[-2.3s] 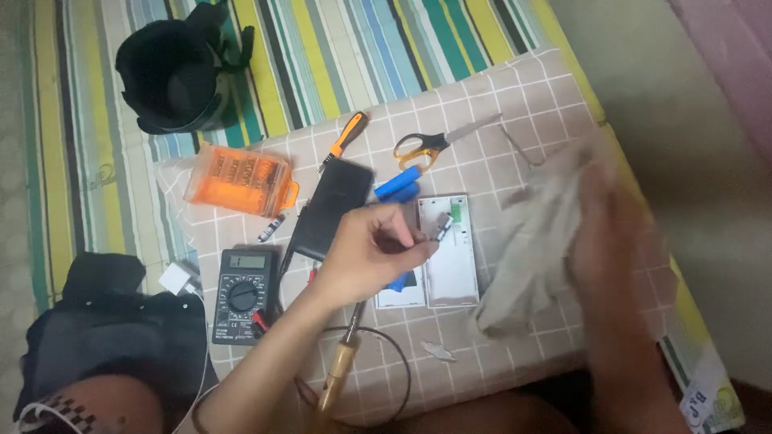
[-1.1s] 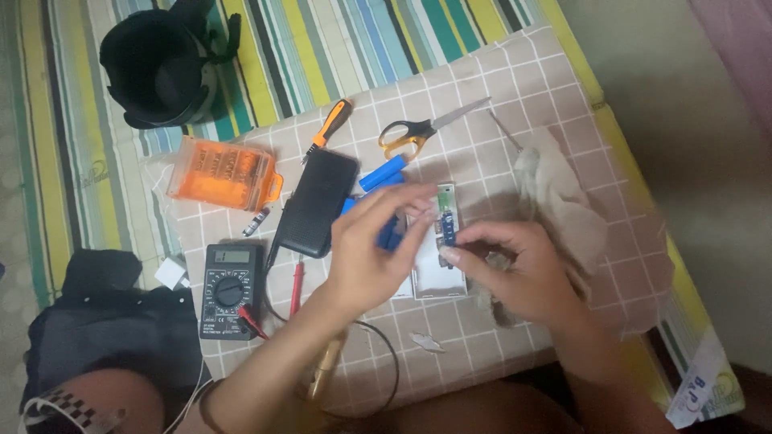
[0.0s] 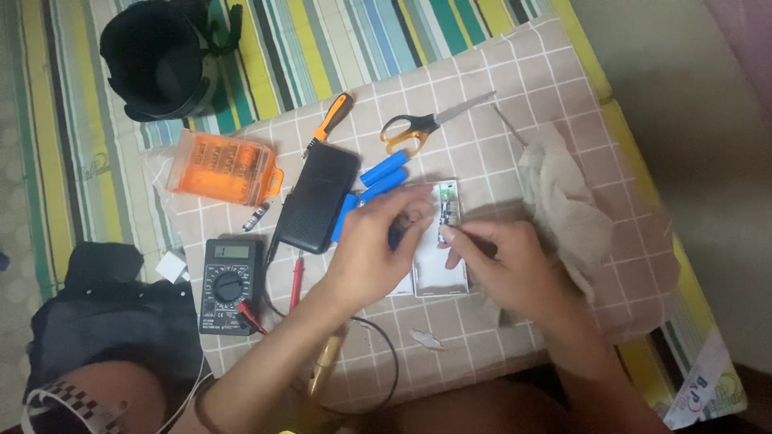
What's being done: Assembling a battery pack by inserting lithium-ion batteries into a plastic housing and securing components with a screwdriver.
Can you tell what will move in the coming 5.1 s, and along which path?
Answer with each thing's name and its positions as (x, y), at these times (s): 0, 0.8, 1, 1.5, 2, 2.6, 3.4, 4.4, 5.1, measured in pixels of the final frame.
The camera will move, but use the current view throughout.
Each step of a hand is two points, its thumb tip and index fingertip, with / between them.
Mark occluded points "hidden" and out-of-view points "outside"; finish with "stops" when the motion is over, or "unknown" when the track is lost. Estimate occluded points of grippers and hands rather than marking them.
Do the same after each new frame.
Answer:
small circuit board with USB ports: (448, 221) (451, 205) (449, 205) (458, 202) stops
left hand: (429, 220)/(434, 200) (442, 233)/(445, 211) (437, 233)/(443, 172) (446, 231)/(470, 171) (447, 227)/(467, 171) (451, 229)/(469, 164) (451, 227)/(468, 163) (448, 223)/(463, 168) (444, 184)/(460, 168)
right hand: (447, 228)/(445, 260) (450, 218)/(452, 254) (449, 217)/(450, 249) (452, 220)/(453, 250) (454, 221)/(451, 243) (455, 217)/(450, 237) (454, 213)/(464, 238) (459, 208)/(469, 237) (460, 216)/(470, 241)

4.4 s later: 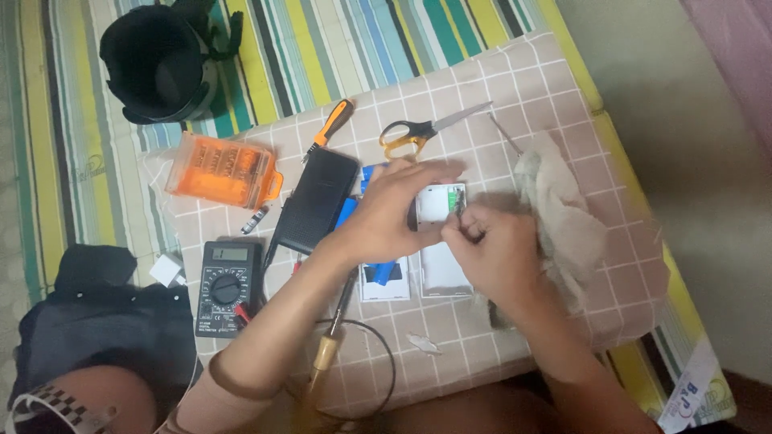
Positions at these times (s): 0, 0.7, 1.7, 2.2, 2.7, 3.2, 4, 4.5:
left hand: (447, 228)/(462, 175) (443, 191)/(458, 175) (434, 179)/(446, 166) (437, 233)/(459, 172) (449, 228)/(454, 191) (454, 226)/(455, 191) (451, 223)/(453, 169) (452, 219)/(458, 174)
right hand: (457, 214)/(467, 243) (458, 221)/(468, 246) (449, 215)/(456, 234) (445, 210)/(457, 222) (457, 205)/(460, 227) (452, 209)/(473, 217) (469, 199)/(460, 208) (456, 202)/(459, 211)

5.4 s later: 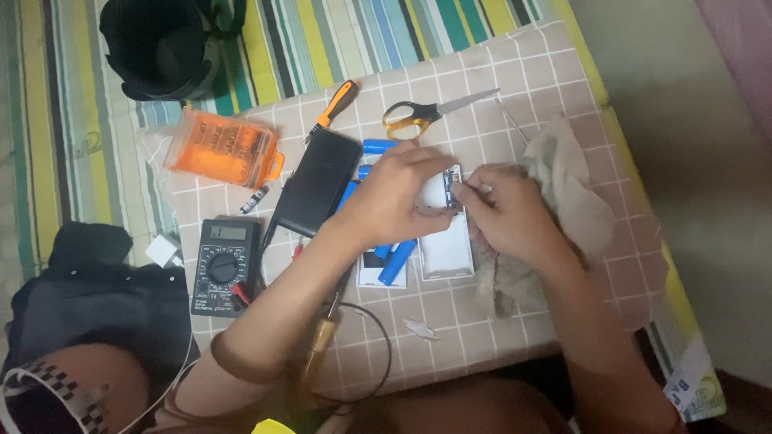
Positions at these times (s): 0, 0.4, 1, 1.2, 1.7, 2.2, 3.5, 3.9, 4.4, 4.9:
beige cloth rag: (564, 203) (564, 203) (564, 203) (564, 203) (564, 203) (564, 203) (564, 203) (564, 203) (564, 203) (538, 236)
small circuit board with USB ports: (452, 188) (453, 191) (459, 204) (458, 207) (463, 210) (461, 208) (452, 204) (453, 210) (443, 199) (443, 199)
blue cylindrical battery: (397, 262) (397, 262) (397, 262) (397, 262) (397, 261) (399, 265) (423, 206) (422, 200) stops
blue cylindrical battery: hidden hidden (386, 250) (386, 250) (386, 250) (392, 248) hidden hidden (396, 231) (396, 231)
left hand: (455, 210)/(460, 164) (457, 211)/(459, 162) (418, 225)/(426, 198) (392, 298)/(413, 243) (386, 299)/(408, 242) (405, 300)/(411, 248) (430, 235)/(432, 232) (432, 225)/(432, 165) (435, 227)/(428, 169) (437, 224)/(435, 164)
right hand: (459, 184)/(461, 201) (464, 179)/(461, 205) (462, 181)/(460, 206) (457, 187)/(463, 201) (465, 183)/(460, 199) (462, 181)/(459, 202) (464, 180)/(462, 203) (459, 189)/(458, 213) (487, 183)/(492, 177) (513, 197)/(553, 149)

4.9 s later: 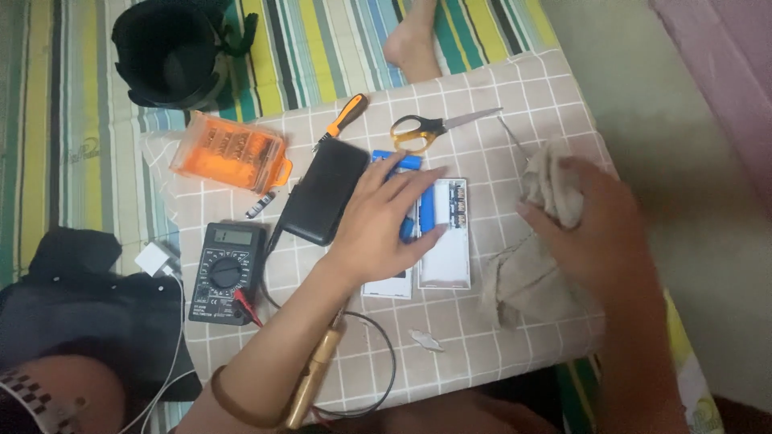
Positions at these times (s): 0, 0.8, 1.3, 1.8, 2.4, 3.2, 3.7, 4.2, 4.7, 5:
beige cloth rag: (540, 247) (467, 259) (468, 258) (468, 268) (459, 252) (455, 270) (458, 266) (484, 257) stops
white plastic battery housing: (444, 234) (444, 234) (445, 228) (449, 228) (452, 228) (453, 224) (447, 217) (447, 209) stops
blue cylindrical battery: (427, 209) (388, 203) hidden hidden hidden hidden hidden hidden hidden hidden
left hand: (444, 231)/(443, 172) (365, 175)/(400, 199) (446, 279)/(443, 172) (442, 294)/(456, 177) (445, 295)/(447, 166) (445, 290)/(445, 165) (446, 284)/(444, 170) (450, 275)/(450, 206) (450, 276)/(451, 184) (446, 275)/(444, 199)
right hand: (518, 207)/(555, 163) (443, 261)/(437, 243) (442, 260)/(443, 235) (449, 269)/(441, 255) (443, 257)/(449, 235) (432, 281)/(437, 260) (436, 209)/(440, 185) (560, 209)/(560, 201) unknown

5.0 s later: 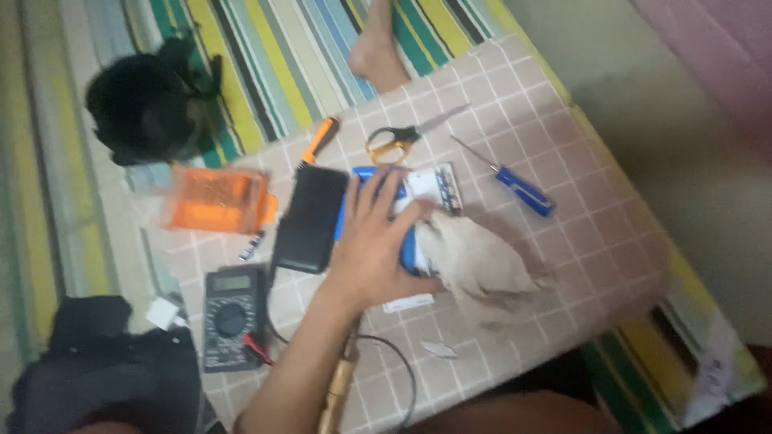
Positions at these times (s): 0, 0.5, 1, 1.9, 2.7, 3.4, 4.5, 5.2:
beige cloth rag: (480, 265) (480, 265) (480, 265) (447, 254) (461, 284) (463, 293) (479, 270) (505, 288)
left hand: (452, 288)/(434, 213) (454, 285)/(432, 214) (456, 284)/(435, 214) (450, 287)/(411, 190) (445, 281)/(411, 199) (440, 268)/(411, 204) (435, 283)/(419, 198) (454, 285)/(428, 220)
right hand: (572, 114)/(568, 107) (636, 126)/(625, 111) (692, 147)/(651, 102) (452, 248)/(426, 210) (447, 262)/(447, 248) (435, 243)/(442, 228) (485, 229)/(487, 210) (536, 283)/(530, 250)

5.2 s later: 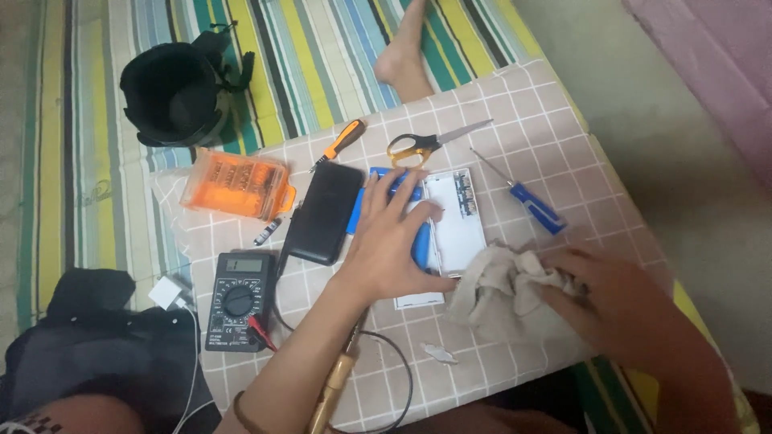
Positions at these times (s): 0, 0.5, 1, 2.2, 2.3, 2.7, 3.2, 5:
beige cloth rag: (507, 295) (524, 290) (487, 285) (478, 307) (478, 314) (482, 313) (492, 310) hidden
small circuit board with USB ports: (464, 194) (462, 188) (449, 190) (445, 200) (445, 200) (447, 201) (461, 207) (471, 210)
white plastic battery housing: (456, 222) (454, 216) (452, 219) (448, 236) (449, 237) (450, 236) (459, 237) (464, 239)
left hand: (458, 286)/(439, 221) (460, 267)/(429, 221) (466, 289)/(432, 205) (456, 307)/(436, 182) (454, 306)/(438, 181) (460, 305)/(438, 181) (462, 308)/(446, 183) (465, 305)/(448, 204)
right hand: (538, 293)/(534, 261) (551, 246)/(558, 254) (500, 216)/(481, 237) (458, 230)/(463, 231) (462, 257)/(467, 265) (454, 230)/(463, 239) (470, 218)/(478, 214) unknown

